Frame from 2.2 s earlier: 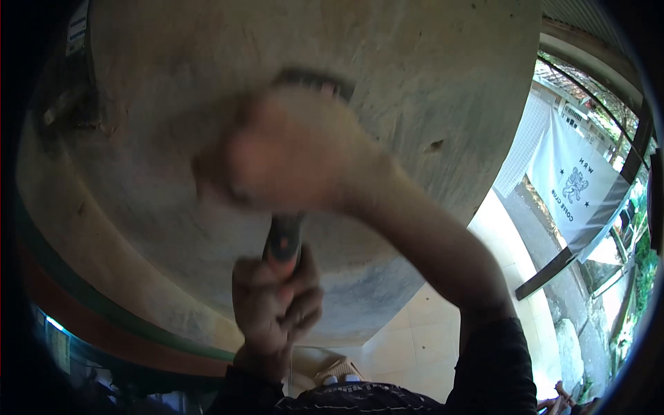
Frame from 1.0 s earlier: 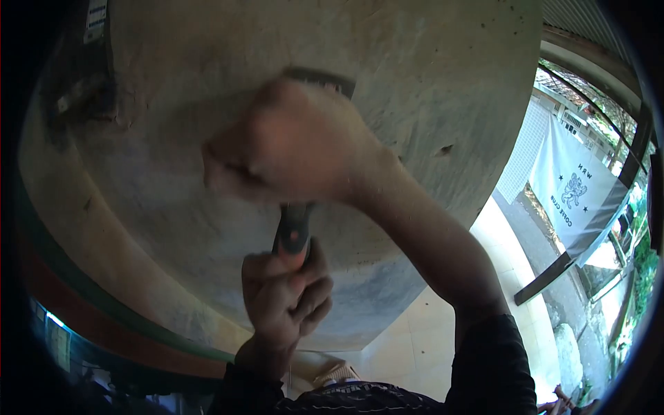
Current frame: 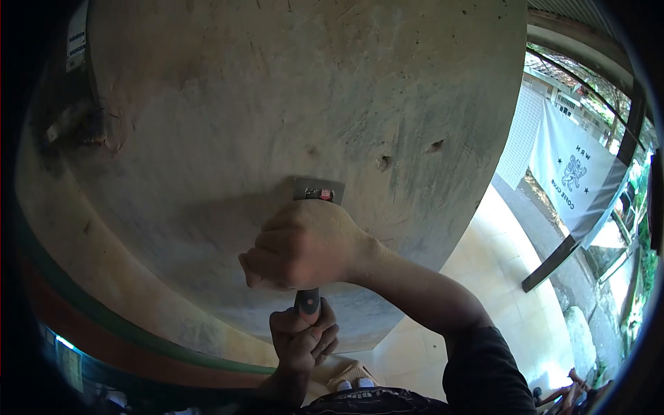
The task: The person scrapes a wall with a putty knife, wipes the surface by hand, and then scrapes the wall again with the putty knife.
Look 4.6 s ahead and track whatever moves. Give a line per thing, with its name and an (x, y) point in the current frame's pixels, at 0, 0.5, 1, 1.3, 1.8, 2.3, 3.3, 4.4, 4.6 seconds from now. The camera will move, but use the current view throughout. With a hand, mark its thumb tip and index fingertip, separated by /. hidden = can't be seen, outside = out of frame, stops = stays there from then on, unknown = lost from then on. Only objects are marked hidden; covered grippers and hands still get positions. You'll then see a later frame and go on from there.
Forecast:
putty knife with black and orange handle: (312, 254) (326, 263) (342, 228) (344, 264) (359, 238) (339, 270) (339, 272) (346, 276) (355, 264)
left hand: (314, 320)/(314, 322) (330, 321)/(327, 326) (338, 302)/(334, 309) (345, 325)/(340, 329) (361, 314)/(358, 312) (344, 322)/(337, 323) (341, 318)/(321, 339) (361, 322)/(337, 342) (363, 319)/(352, 330)
right hand: (249, 250)/(276, 251) (278, 269)/(291, 263) (287, 243)/(308, 236) (299, 262)/(321, 263) (306, 254)/(325, 248) (300, 279)/(322, 271) (321, 289)/(345, 280) (302, 297)/(331, 291) (301, 288)/(335, 276)

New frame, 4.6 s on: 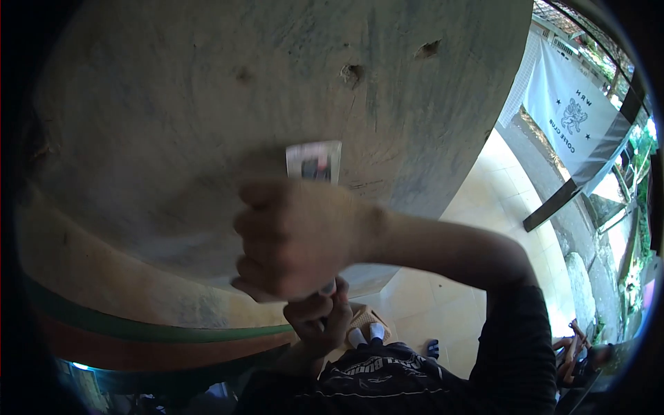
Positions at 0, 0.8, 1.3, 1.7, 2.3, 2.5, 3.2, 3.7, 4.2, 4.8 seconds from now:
putty knife with black and orange handle: (319, 230) (321, 247) (318, 214) (317, 227) (311, 252) (316, 254) (332, 266) (332, 255) (363, 267) (393, 261)
left hand: (340, 293)/(328, 307) (344, 292)/(331, 303) (335, 285)/(327, 284) (335, 298)/(331, 295) (321, 307)/(315, 315) (329, 314)/(332, 315) (351, 301)/(315, 271) (346, 295)/(312, 264) (369, 313)/(347, 286) (329, 293)/(337, 269)
right hand: (247, 274)/(286, 255) (256, 281)/(293, 263) (243, 263)/(281, 240) (245, 266)/(287, 245) (281, 289)/(303, 276) (306, 297)/(309, 287) (364, 303)/(365, 282) (375, 303)/(370, 299) (365, 309)/(346, 281) (382, 300)/(394, 262)

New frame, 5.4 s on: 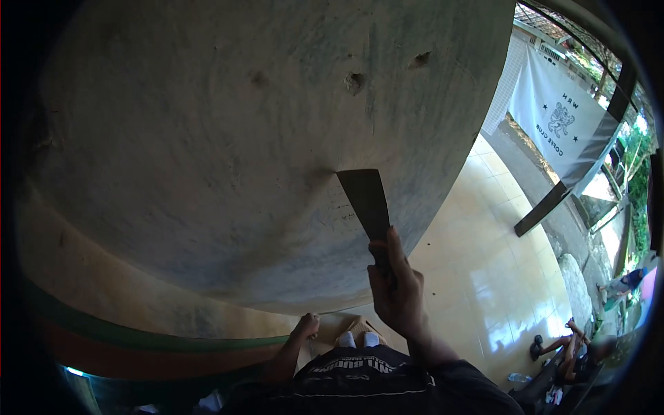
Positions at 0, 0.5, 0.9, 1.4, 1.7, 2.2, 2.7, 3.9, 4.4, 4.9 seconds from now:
putty knife with black and orange handle: (373, 225) (378, 222) (372, 213) (375, 220) (387, 217) (389, 197) (389, 199) (392, 165) (395, 220) (403, 177)
left hand: (318, 318)/(319, 321) (307, 335)/(306, 339) (310, 336)/(310, 339) (295, 356)/(294, 352) (303, 346)/(302, 344) (306, 340)/(304, 346) (300, 362)/(301, 358) (306, 354)/(307, 349) stops
right hand: (375, 269)/(393, 223) (380, 268)/(396, 220) (371, 251)/(392, 205) (374, 259)/(390, 216) (387, 258)/(402, 216) (385, 237)/(404, 193) (385, 238)/(404, 197) (384, 221)/(405, 173) (393, 258)/(406, 214) (393, 224)/(418, 176)

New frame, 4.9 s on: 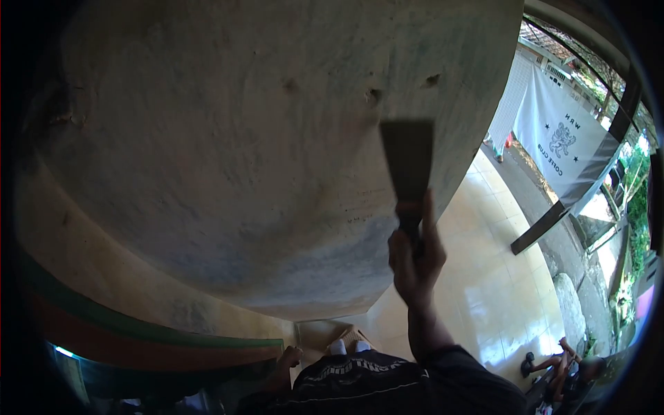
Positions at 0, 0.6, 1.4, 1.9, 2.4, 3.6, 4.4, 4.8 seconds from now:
putty knife with black and orange handle: (409, 188) (402, 198) (403, 169) (383, 209) (411, 164) (382, 208) (454, 159) (443, 152)
left hand: (297, 360)/(298, 357) (292, 359)/(296, 354) (293, 364)/(296, 358) (296, 361)/(299, 356) (292, 366)/(295, 361) (294, 365)/(297, 358) (298, 372)/(302, 365) (304, 371)/(308, 364)
right hand: (397, 232)/(423, 187) (393, 241)/(417, 197) (390, 225)/(416, 178) (382, 242)/(402, 198) (395, 219)/(422, 174) (388, 234)/(402, 194) (451, 199)/(445, 179) (455, 184)/(449, 170)

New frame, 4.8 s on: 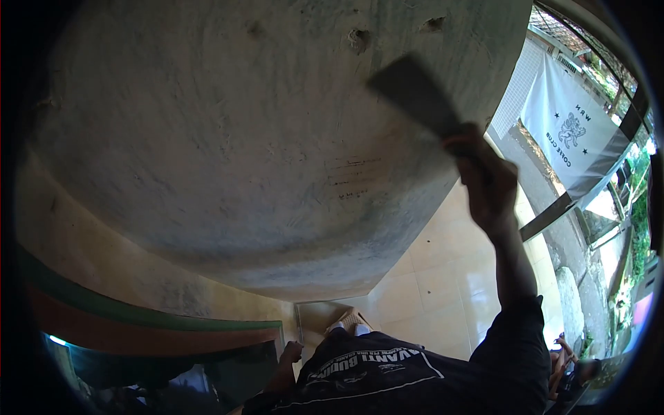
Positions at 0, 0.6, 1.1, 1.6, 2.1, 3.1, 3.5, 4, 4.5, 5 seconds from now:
putty knife with black and orange handle: (442, 121) (452, 107) (427, 153) (474, 85) (424, 164) (455, 84) (442, 111) (457, 113) (485, 96) (461, 118)
left hand: (298, 356)/(302, 349) (303, 359)/(307, 351) (302, 363)/(305, 356) (303, 361)/(307, 352) (302, 360)/(305, 352) (380, 69)/(363, 41) (368, 93)/(352, 74) (392, 91)/(372, 73) (409, 69)/(386, 54) (381, 95)/(365, 82)
right hand: (456, 161)/(449, 143) (461, 155)/(454, 136) (460, 166)/(453, 146) (487, 135)/(480, 115) (462, 175)/(470, 166) (481, 103)/(503, 87) (478, 125)/(502, 113) (494, 136)/(515, 124) (507, 130)/(527, 117) (490, 150)/(516, 137)

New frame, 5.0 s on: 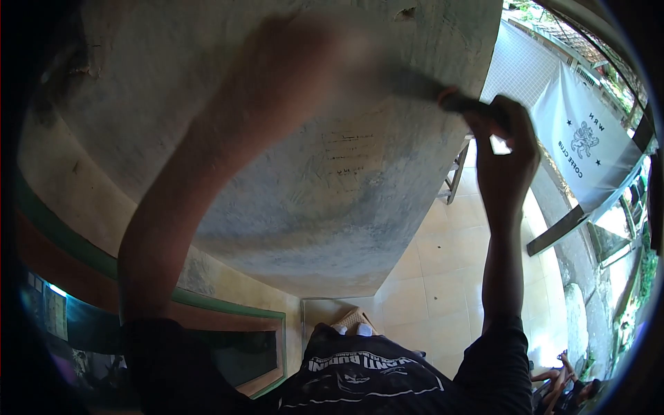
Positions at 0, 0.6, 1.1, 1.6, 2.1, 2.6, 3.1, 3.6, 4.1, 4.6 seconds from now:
putty knife with black and orange handle: (427, 88) (401, 121) (415, 97) (426, 77) (412, 100) (343, 220) (326, 182) (324, 183) (315, 168) (325, 144)
left hand: (358, 71)/(345, 61) (341, 107)/(329, 96) (343, 87)/(332, 72) (346, 69)/(342, 51) (327, 84)/(334, 65) (292, 175)/(288, 171) (322, 133)/(326, 149) (319, 144)/(339, 162) (313, 127)/(325, 151) (318, 114)/(330, 140)
right hand: (463, 120)/(487, 108) (438, 142)/(462, 124) (454, 126)/(479, 111) (459, 118)/(487, 109) (445, 144)/(467, 133) (345, 264)/(356, 236) (333, 234)/(330, 190) (335, 236)/(328, 187) (318, 227)/(316, 172) (323, 212)/(323, 152)

